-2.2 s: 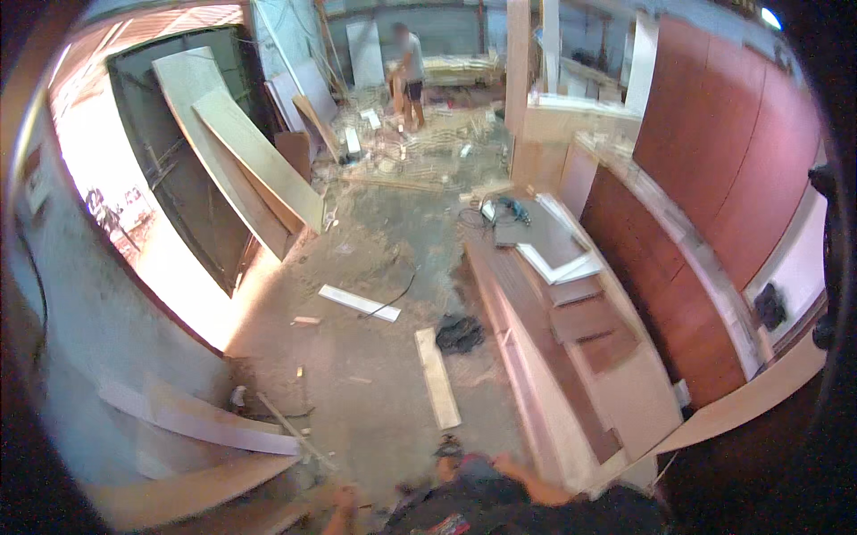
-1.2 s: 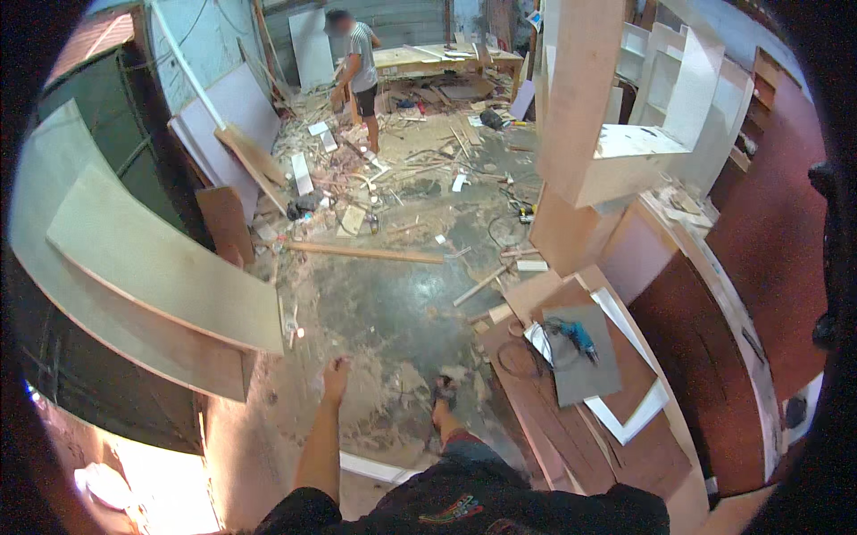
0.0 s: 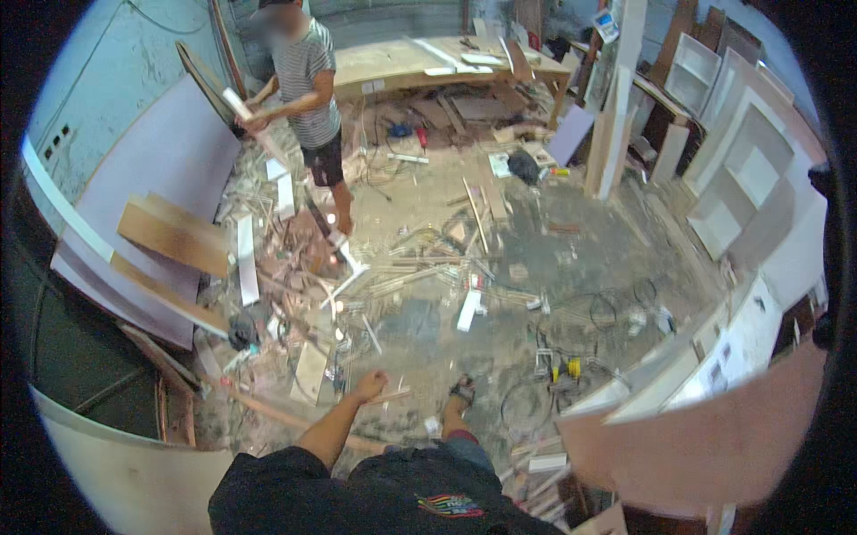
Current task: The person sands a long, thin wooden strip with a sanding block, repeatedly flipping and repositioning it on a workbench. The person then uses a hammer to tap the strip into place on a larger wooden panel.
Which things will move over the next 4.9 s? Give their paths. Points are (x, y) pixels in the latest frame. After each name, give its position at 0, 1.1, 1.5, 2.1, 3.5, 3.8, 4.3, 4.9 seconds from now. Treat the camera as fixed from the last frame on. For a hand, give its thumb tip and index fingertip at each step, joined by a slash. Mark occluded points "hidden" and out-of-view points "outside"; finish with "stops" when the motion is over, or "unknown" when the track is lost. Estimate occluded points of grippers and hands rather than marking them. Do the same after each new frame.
brown wood-grain laminate strip: (517, 59) (517, 59) (517, 59) (517, 59) (499, 59) (480, 63) (472, 75) (476, 65)
left hand: (388, 378)/(385, 377) (426, 155)/(424, 159) (440, 181)/(437, 185) (441, 161)/(440, 164) (488, 61)/(490, 65) (467, 63)/(465, 67) (454, 69)/(452, 76) (459, 72)/(457, 75)
right hand: (490, 465)/(489, 465) (511, 241)/(512, 247) (521, 158)/(521, 163) (515, 86)/(513, 88) (493, 70)/(490, 73) (499, 65)/(497, 69) (482, 67)/(478, 70) (482, 59)/(482, 62)

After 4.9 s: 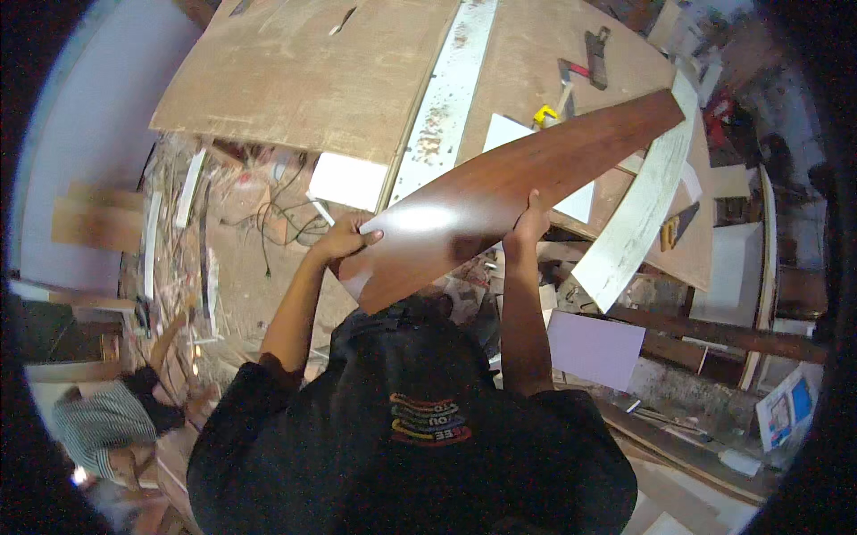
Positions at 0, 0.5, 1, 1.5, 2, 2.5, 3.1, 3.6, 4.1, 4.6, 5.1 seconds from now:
brown wood-grain laminate strip: (506, 190) (597, 182) (627, 197) (625, 152) stops
white plywood T-square guide: (445, 107) (445, 107) (445, 107) (442, 113) (445, 106) (444, 104) (438, 69) (414, 89) (414, 70) (408, 92) (389, 103)
steel claw hammer: (483, 205) (483, 205) (483, 205) (483, 205) (483, 205) (483, 205) (483, 205) (447, 188) (458, 183) (470, 134) (469, 132)
pale green laminate strip: (649, 201) (649, 201) (672, 180) (658, 164) stops
left hand: (385, 236)/(388, 230) (496, 298)/(497, 292) (322, 213)/(327, 216) (343, 164)/(323, 175) (342, 158)/(315, 169) (342, 162)/(321, 183) (351, 155)/(341, 152) (405, 134)/(398, 122) (402, 142)/(395, 124) (396, 137)/(395, 122) (365, 135)/(372, 129)
right hand: (533, 191)/(535, 186) (557, 269)/(577, 269) (594, 297)/(613, 299) (531, 247)/(538, 254) (520, 206)/(520, 225) (520, 203)/(521, 220) (489, 203)/(504, 194) (450, 178)/(473, 183) (441, 169)/(453, 172) (468, 136)/(464, 152) (455, 176)/(460, 162)

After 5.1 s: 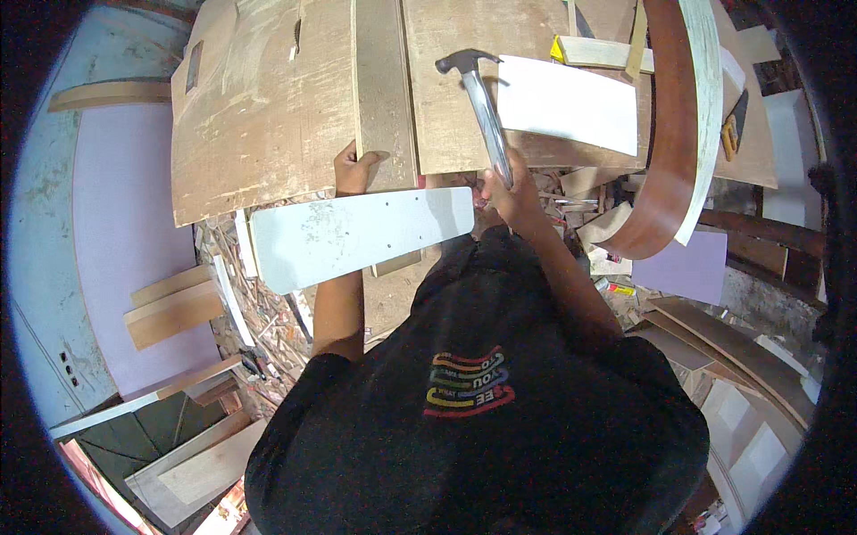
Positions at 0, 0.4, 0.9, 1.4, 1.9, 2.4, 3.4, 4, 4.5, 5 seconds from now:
white plywood T-square guide: (384, 114) (386, 115) (385, 114) (402, 89) stops
steel claw hammer: (485, 114) (463, 103) (402, 104) (445, 100) (469, 110) (450, 113) (436, 106) (429, 106) (419, 84) (423, 93)
left hand: (377, 155)/(382, 144) (383, 154)/(386, 143) (393, 151)/(374, 111) (414, 93)/(393, 59) (415, 90)/(392, 55) (416, 89)/(393, 55) (410, 96)/(388, 58) stops
right hand: (490, 171)/(490, 149) (468, 152)/(478, 118) (409, 131)/(420, 105) (440, 132)/(449, 111) (462, 126)/(455, 125) (455, 122)/(449, 136) (447, 98)/(454, 99) (436, 97)/(442, 102) (435, 84)/(438, 89) (432, 89)/(437, 98)

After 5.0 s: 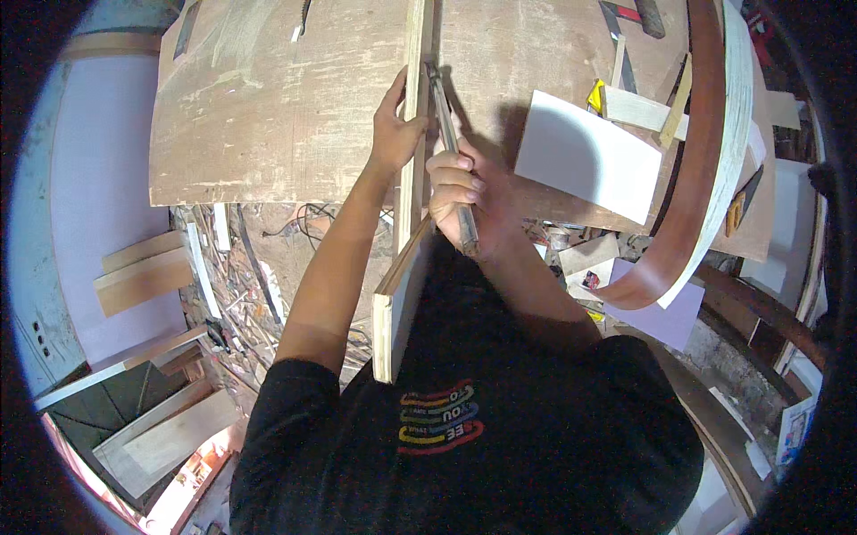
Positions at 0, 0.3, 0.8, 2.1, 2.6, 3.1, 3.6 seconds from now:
white plywood T-square guide: (415, 107) (415, 106) (416, 108) (412, 103) (392, 95) (381, 75) (385, 75)
steel claw hammer: (449, 140) (445, 158) (449, 150) (479, 114) (439, 117) (424, 112) (424, 114)
left hand: (425, 119)/(409, 68) (424, 118)/(406, 67) (425, 116)/(408, 67) (412, 100)/(400, 72) (390, 109)/(377, 75) (386, 101)/(365, 72) (386, 99)/(367, 74)
right hand: (461, 141)/(467, 160) (448, 154)/(454, 173) (460, 143)/(468, 169) (474, 118)/(465, 120) (426, 138)/(413, 110) (418, 131)/(401, 106) (416, 125)/(405, 103)

